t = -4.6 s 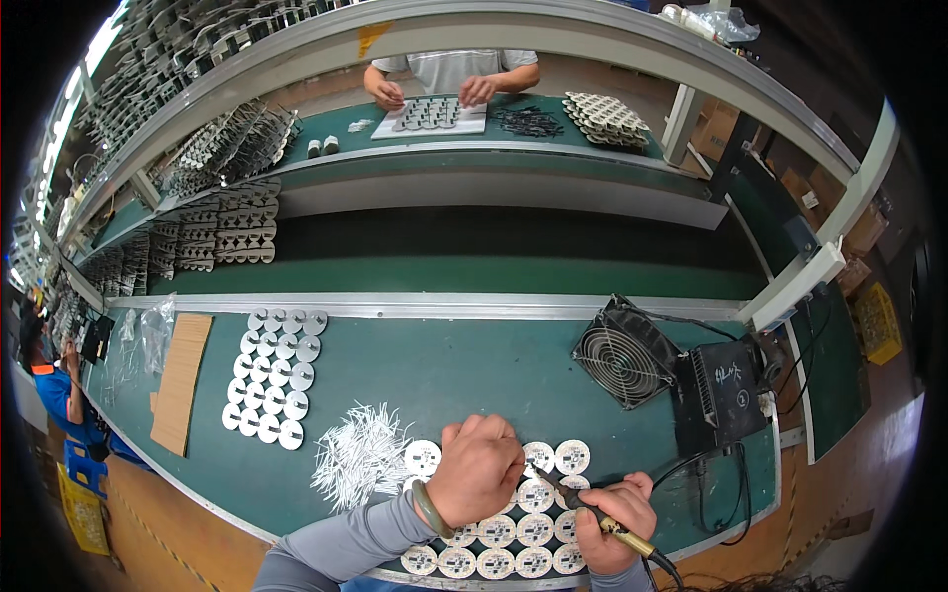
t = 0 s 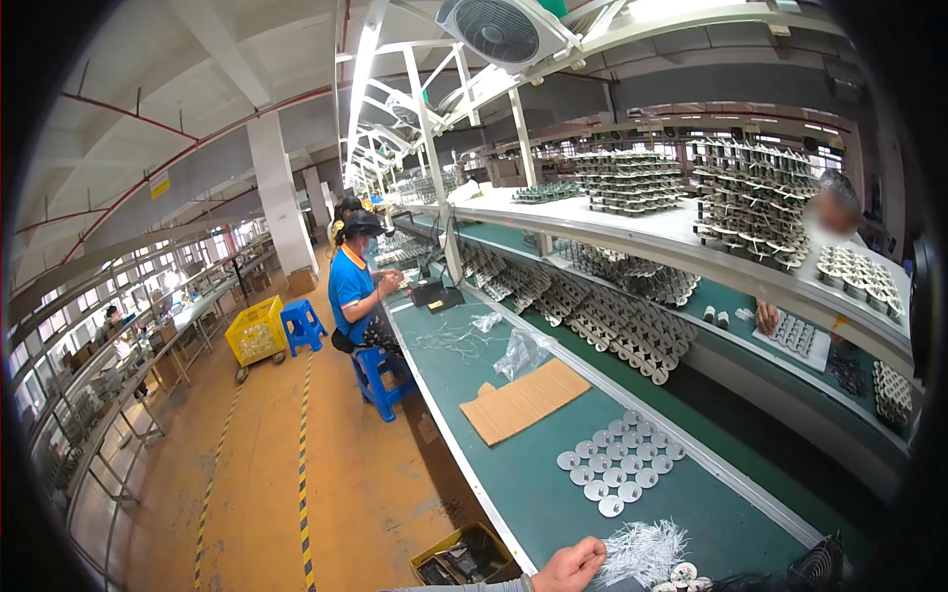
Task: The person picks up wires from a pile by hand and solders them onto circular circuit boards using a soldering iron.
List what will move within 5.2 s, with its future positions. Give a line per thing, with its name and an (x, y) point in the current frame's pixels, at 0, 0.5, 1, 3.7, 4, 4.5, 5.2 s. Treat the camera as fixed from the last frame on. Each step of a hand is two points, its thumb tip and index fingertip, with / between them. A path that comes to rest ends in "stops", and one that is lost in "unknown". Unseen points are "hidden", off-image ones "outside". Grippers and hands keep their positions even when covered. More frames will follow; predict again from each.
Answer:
left hand: (602, 559)/(600, 561) (598, 563)/(596, 560) (597, 564)/(597, 560) (605, 561)/(603, 547) (613, 568)/(621, 558) (614, 566)/(619, 560) outside

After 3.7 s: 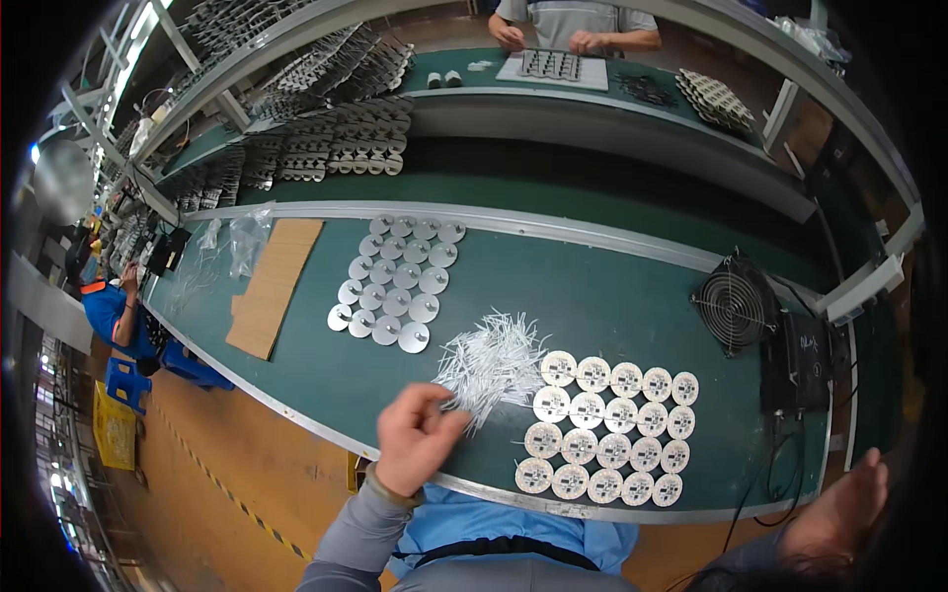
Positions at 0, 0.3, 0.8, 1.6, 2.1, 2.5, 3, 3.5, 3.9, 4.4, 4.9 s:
soldering iron: hidden (841, 457) (780, 443) (645, 445) (684, 449) (679, 454) (728, 525) (805, 396) (773, 421) (731, 466) (708, 431)
short white wire: hidden hidden hidden (589, 470) (585, 455) (626, 475) hidden hidden hidden (655, 460) (662, 448)
left hand: (450, 413)/(436, 397) (475, 402)/(474, 387) (474, 399)/(473, 391) (582, 475)/(581, 474) (579, 454)/(582, 451) (616, 477)/(615, 481) (608, 480)/(605, 482) (549, 427)/(555, 427) (532, 439)/(532, 436) (641, 467)/(640, 468) (649, 455)/(647, 456)

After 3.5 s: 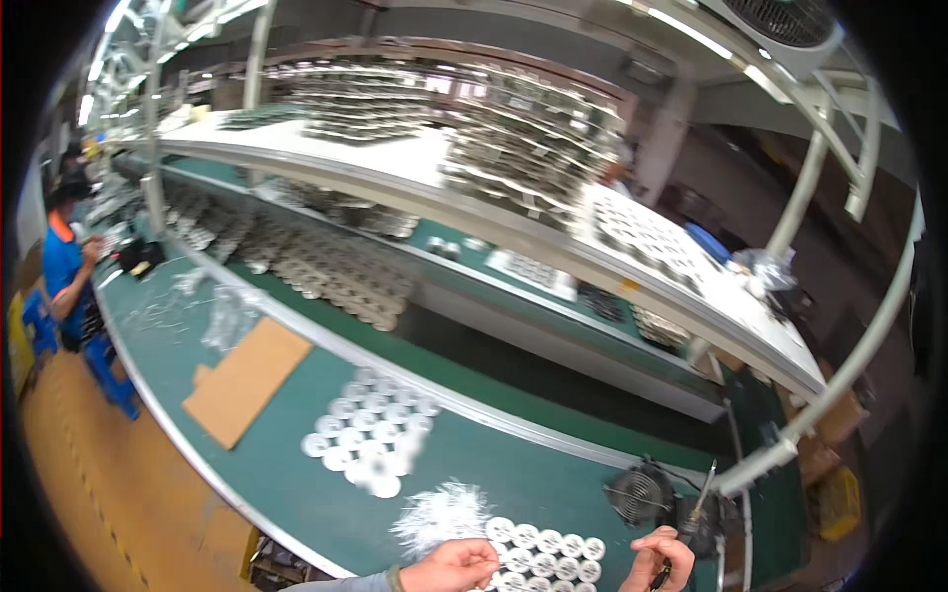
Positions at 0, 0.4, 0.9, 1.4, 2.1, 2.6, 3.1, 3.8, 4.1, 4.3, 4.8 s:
soldering iron: (683, 542) (663, 557) outside (613, 573) (620, 562) (639, 565) (627, 582) (622, 583) stops
short white wire: hidden hidden outside (578, 584) (583, 575) (582, 556) stops
left hand: (491, 568)/(494, 568) (482, 574)/(483, 572) outside (566, 589)/(565, 590) (570, 581)/(568, 581) (574, 559)/(573, 557) stops
right hand: (649, 547)/(647, 533) (628, 569)/(636, 565) outside (581, 587)/(599, 575) (586, 578)/(608, 564) (610, 573)/(625, 564) (613, 586)/(622, 571) (611, 586)/(618, 575) stops

